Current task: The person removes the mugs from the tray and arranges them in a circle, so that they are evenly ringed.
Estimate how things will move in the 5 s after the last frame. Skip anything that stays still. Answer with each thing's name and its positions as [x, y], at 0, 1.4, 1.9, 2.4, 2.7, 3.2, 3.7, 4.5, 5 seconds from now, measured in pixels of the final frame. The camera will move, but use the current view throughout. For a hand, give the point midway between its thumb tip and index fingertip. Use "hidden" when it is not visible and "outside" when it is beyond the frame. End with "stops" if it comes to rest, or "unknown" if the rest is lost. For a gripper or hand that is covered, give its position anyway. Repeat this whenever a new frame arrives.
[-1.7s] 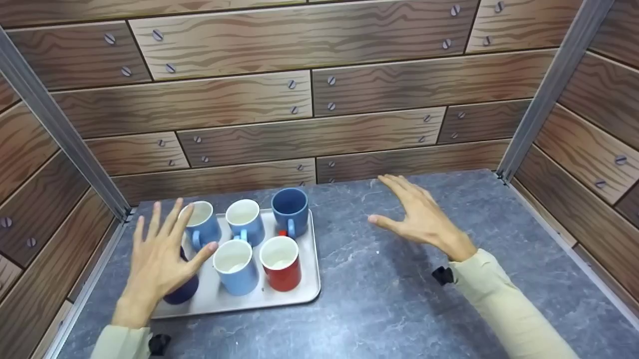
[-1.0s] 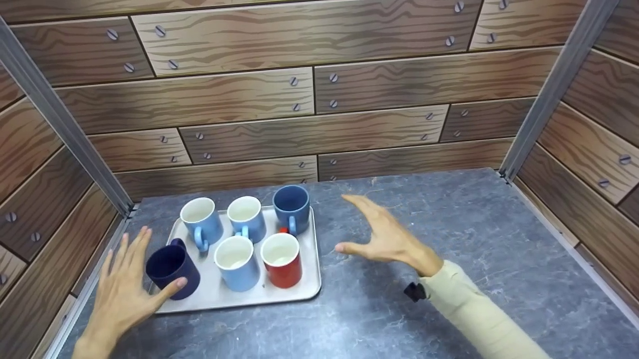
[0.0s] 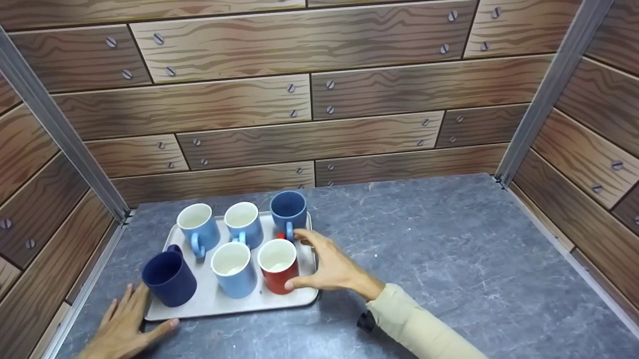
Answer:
red mug with white interior: [279, 267] [277, 270] [279, 274] [292, 275] [306, 271] [332, 256] [359, 236] [393, 225] [399, 225]
right hand: [301, 258] [284, 267] [285, 272] [298, 273] [312, 267] [338, 252] [366, 234] [398, 223] [406, 221]

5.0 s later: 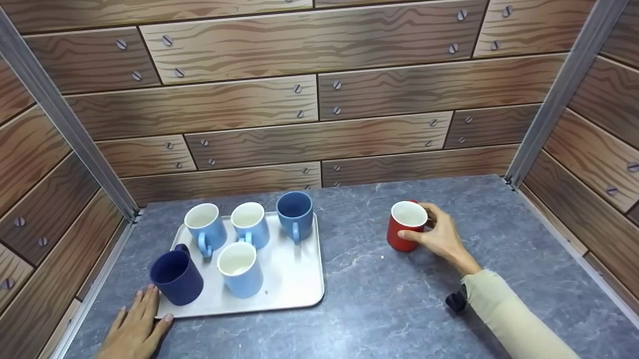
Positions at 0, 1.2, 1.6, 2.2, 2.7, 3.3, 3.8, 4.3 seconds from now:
right hand: [413, 223] [417, 221] [419, 207] [377, 211] [350, 218] [322, 228] [299, 238] [280, 248]

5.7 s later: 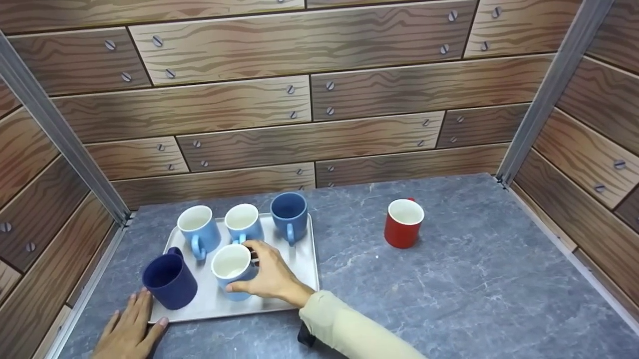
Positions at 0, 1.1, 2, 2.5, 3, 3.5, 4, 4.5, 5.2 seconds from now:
light blue mug with white interior: [234, 272] [233, 274] [262, 279] [300, 269] [345, 258] [378, 257] [413, 252] [440, 243] [446, 242]
right hand: [246, 270] [241, 271] [269, 274] [308, 264] [352, 254] [385, 250] [420, 248] [448, 239] [453, 238]

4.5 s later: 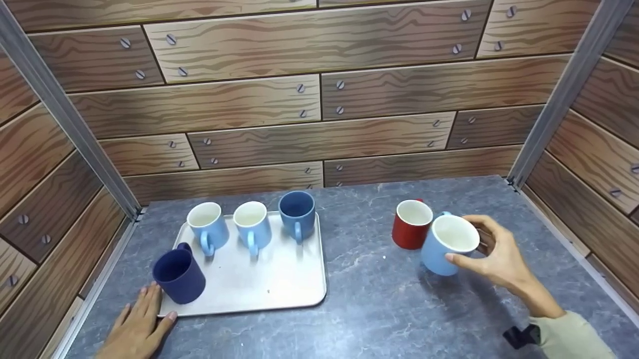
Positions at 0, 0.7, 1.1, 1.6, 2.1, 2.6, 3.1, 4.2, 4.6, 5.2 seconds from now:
right hand: [457, 241] [462, 240] [460, 239] [455, 236] [455, 236] [456, 232] [431, 212] [322, 208] [283, 213] [224, 242]

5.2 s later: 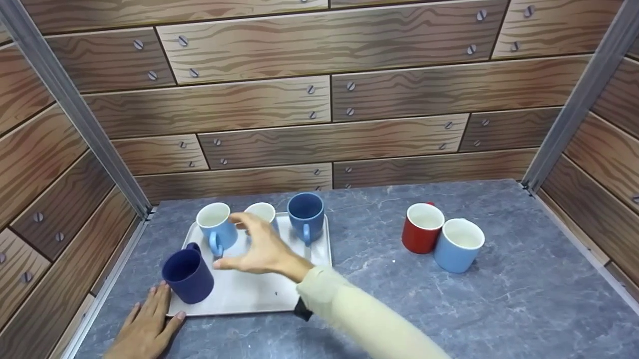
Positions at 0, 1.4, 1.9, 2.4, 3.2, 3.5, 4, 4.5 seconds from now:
dark navy mug: [189, 276] [187, 276] [188, 276] [197, 273] [214, 281] [225, 286] [256, 287] [277, 282]
right hand: [233, 244] [203, 272] [203, 275] [212, 271] [226, 280] [238, 287] [268, 289] [289, 282]

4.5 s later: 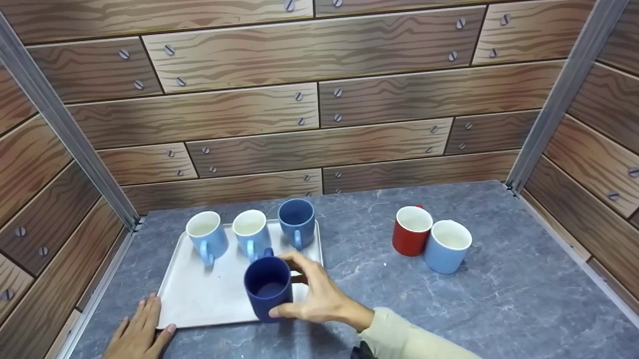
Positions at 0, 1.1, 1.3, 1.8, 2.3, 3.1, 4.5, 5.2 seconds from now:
dark navy mug: [269, 289] [306, 275] [310, 272] [323, 268] [343, 264] [386, 272] [455, 286] [457, 281]
right hand: [280, 289] [316, 276] [320, 273] [332, 269] [353, 265] [394, 269] [458, 282] [460, 276]

